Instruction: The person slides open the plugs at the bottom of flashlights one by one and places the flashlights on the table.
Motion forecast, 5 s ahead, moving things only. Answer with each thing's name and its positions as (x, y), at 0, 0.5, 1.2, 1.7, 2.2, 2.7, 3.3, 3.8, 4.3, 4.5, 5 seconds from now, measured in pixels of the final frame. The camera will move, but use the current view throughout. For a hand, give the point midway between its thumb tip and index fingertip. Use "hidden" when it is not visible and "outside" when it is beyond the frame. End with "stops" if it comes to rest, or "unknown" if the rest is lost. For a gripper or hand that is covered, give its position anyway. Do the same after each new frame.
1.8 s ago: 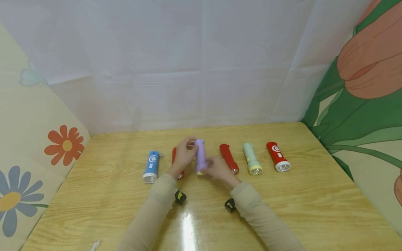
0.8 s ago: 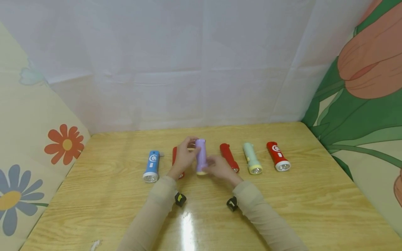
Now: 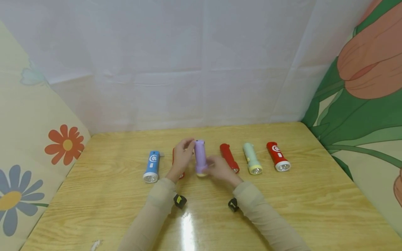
left hand: (195, 141) (199, 143) (199, 146) (199, 149) (200, 151) (201, 154) stops

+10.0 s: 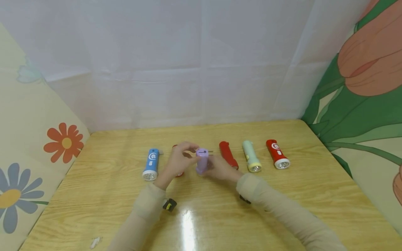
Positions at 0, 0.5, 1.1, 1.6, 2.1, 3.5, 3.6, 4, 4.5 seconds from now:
left hand: (201, 153) (203, 154) (201, 150) (200, 146) (200, 145) (199, 140) stops

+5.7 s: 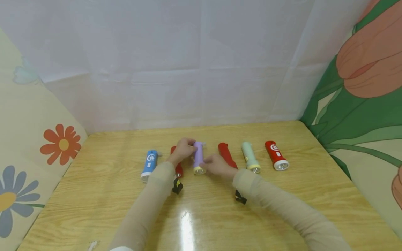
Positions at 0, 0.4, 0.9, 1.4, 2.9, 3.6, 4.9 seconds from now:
left hand: (198, 146) (198, 147) (198, 147) (196, 145) (201, 152) (203, 154) (213, 148)
right hand: (201, 167) (201, 166) (203, 165) (208, 161) (232, 160) (238, 159) (233, 165)

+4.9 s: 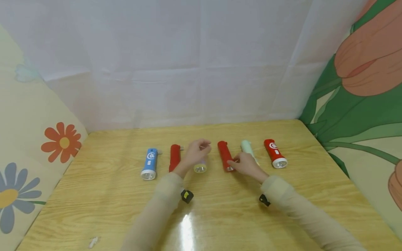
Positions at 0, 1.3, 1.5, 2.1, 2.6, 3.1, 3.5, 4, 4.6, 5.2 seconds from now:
left hand: (212, 146) (218, 144) (219, 145) (221, 145) (222, 145) (220, 144) (221, 143) (222, 143) (223, 141) (224, 139)

